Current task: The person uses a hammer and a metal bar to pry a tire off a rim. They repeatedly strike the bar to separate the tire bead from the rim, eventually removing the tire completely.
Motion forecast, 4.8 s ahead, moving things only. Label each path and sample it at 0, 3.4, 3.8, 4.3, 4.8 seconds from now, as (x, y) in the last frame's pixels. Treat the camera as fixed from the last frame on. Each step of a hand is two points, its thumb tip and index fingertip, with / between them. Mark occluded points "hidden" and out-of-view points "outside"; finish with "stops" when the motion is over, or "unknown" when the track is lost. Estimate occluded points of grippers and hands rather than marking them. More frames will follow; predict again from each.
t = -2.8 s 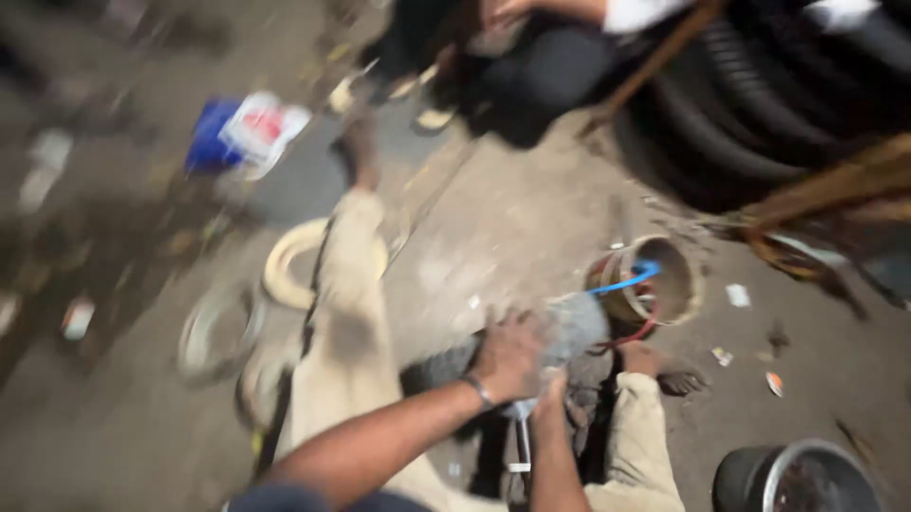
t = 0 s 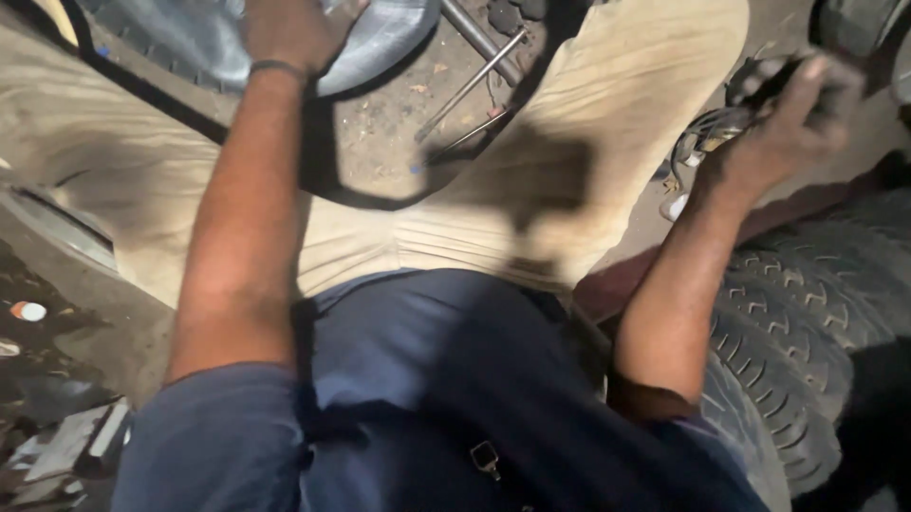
gray rubber inner tube: (306, 36) outside outside outside outside
left hand: (365, 1)/(312, 2) (250, 63)/(225, 36) (281, 49)/(267, 32) outside outside
right hand: (806, 71)/(784, 79) (522, 68)/(517, 79) (560, 94)/(558, 104) (593, 29)/(591, 38) outside/(684, 12)

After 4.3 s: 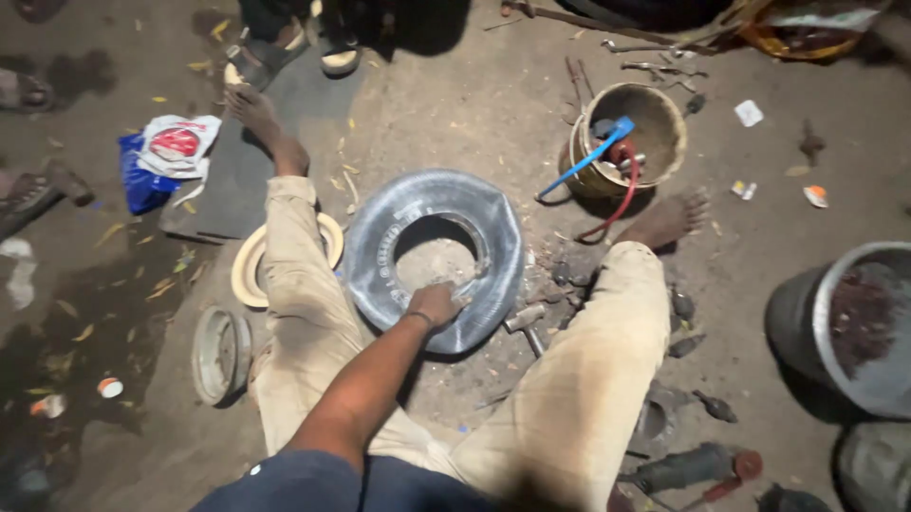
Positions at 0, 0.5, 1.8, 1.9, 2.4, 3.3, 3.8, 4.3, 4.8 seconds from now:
gray rubber inner tube: (433, 259) (432, 263) (429, 267) (439, 278) stops
left hand: (470, 301)/(455, 290) (479, 301)/(469, 295) (458, 321)/(460, 316) (457, 332)/(462, 331) (454, 310)/(451, 298) (458, 322)/(458, 312) stops
right hand: (633, 407)/(631, 413) (703, 415)/(699, 422) (484, 295)/(488, 289) (468, 290)/(472, 285) (452, 305)/(459, 303) (466, 299)/(469, 287) (459, 307)/(466, 300) stops

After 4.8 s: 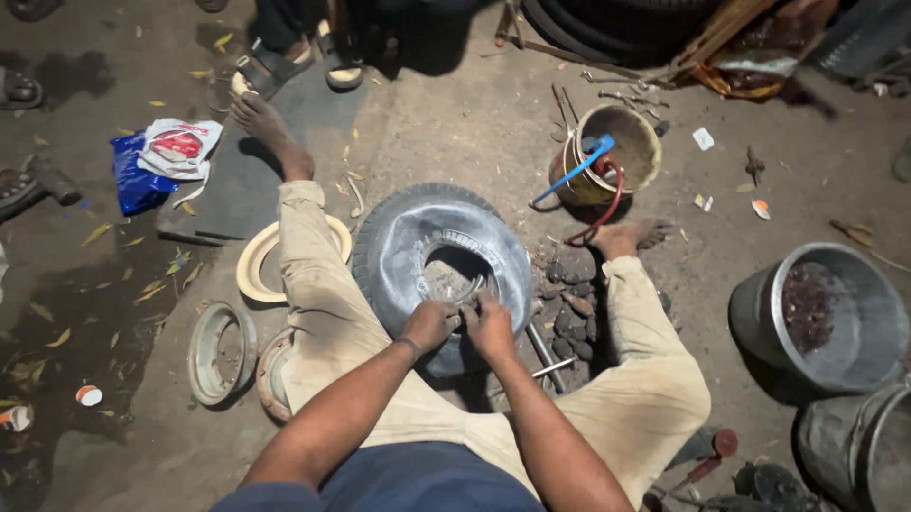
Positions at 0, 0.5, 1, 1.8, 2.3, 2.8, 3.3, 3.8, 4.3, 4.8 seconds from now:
left hand: (461, 319)/(460, 313) (460, 324)/(461, 315) (459, 325)/(461, 317) (461, 320)/(460, 311) (461, 324)/(462, 316) (458, 323)/(462, 314) (462, 324)/(461, 318) (462, 327)/(463, 317) (463, 315)/(461, 309) (478, 276)/(480, 267)
right hand: (464, 304)/(474, 299) (460, 310)/(474, 305) (462, 316)/(471, 305) (466, 303)/(481, 303) (467, 304)/(482, 303) (464, 307)/(483, 311) (466, 304)/(481, 309) (460, 311)/(474, 305) (466, 299)/(471, 299) (557, 257)/(559, 252)

